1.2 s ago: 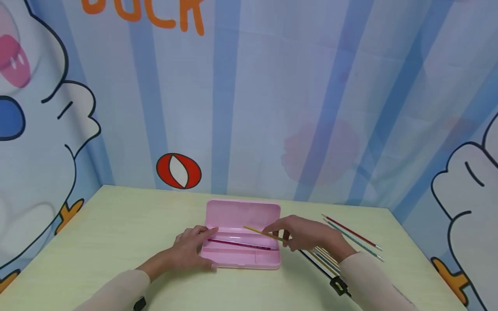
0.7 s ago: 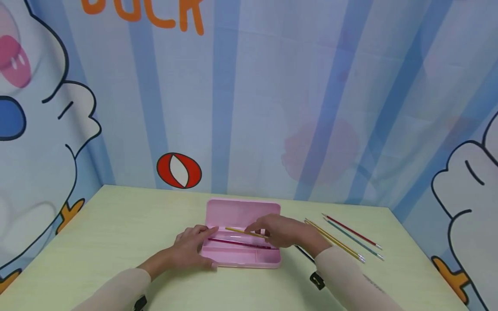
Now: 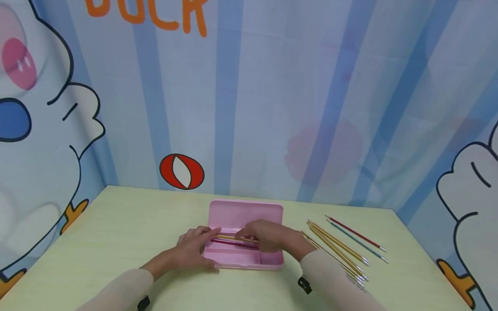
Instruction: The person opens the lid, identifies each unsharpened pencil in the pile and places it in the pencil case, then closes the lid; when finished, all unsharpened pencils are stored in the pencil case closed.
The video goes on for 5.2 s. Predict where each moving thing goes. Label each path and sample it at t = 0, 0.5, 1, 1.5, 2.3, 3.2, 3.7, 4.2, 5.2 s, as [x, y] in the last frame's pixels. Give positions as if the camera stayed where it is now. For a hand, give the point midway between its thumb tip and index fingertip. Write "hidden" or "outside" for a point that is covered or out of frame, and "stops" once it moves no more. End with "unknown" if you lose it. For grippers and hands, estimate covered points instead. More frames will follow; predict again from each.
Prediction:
right hand: [246, 233] [242, 233] [243, 231] [259, 228] [300, 220] [319, 228] [321, 230] stops

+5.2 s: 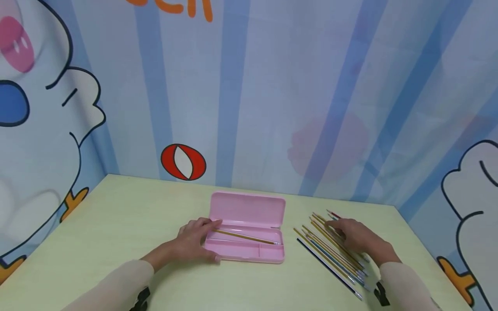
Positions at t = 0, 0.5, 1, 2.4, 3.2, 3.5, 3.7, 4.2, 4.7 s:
yellow unsharpened pencil: [341, 234] [342, 233] [342, 233] [333, 233] [309, 240] [293, 239] [286, 238] [269, 237] [254, 238]
right hand: [324, 225] [327, 225] [328, 228] [321, 223] [301, 232] [289, 232] [282, 231] [263, 231] [252, 232]

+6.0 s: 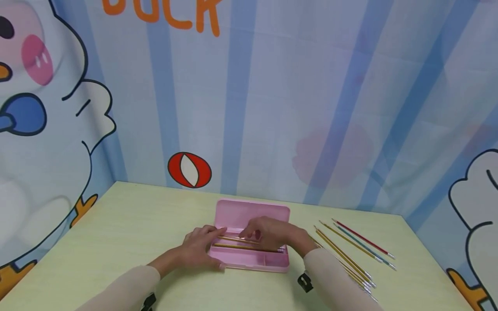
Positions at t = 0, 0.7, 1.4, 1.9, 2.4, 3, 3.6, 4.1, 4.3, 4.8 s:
right hand: [246, 234] [267, 229] [297, 227] [317, 229] [326, 237] stops

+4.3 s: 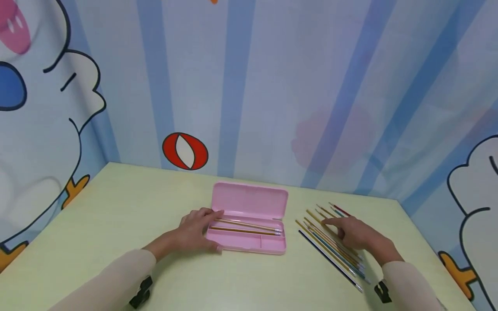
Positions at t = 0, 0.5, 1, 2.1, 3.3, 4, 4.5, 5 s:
yellow unsharpened pencil: [335, 234] [335, 234] [336, 232] [331, 227] [312, 229] [296, 233] [277, 228] [263, 225]
right hand: [325, 223] [324, 224] [325, 225] [320, 221] [304, 222] [291, 227] [269, 220] [259, 217]

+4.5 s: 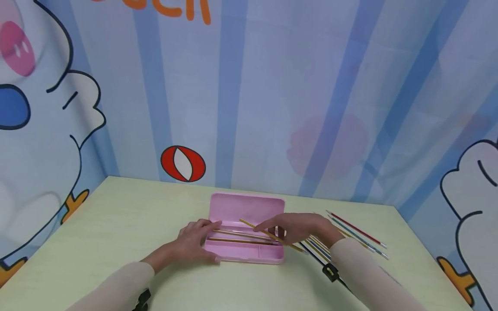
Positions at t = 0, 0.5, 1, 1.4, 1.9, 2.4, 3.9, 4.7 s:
yellow unsharpened pencil: [274, 237] [260, 233] [249, 235] [245, 238] stops
right hand: [266, 229] [256, 226] [241, 232] [245, 229] [258, 221] [277, 220] [323, 238] [324, 236]

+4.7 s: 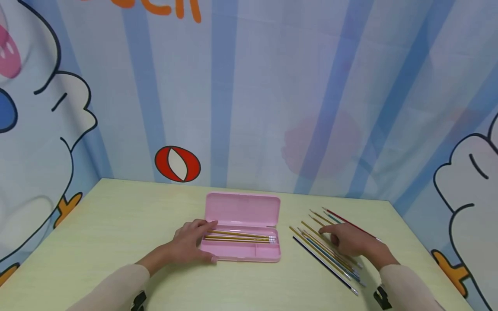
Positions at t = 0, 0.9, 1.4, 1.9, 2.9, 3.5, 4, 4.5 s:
yellow unsharpened pencil: [331, 243] [332, 240] [330, 241] [331, 239] [303, 241] [271, 234] [252, 235] [242, 233]
right hand: [320, 233] [320, 232] [317, 232] [318, 229] [295, 229] [267, 226] [250, 226] [240, 225]

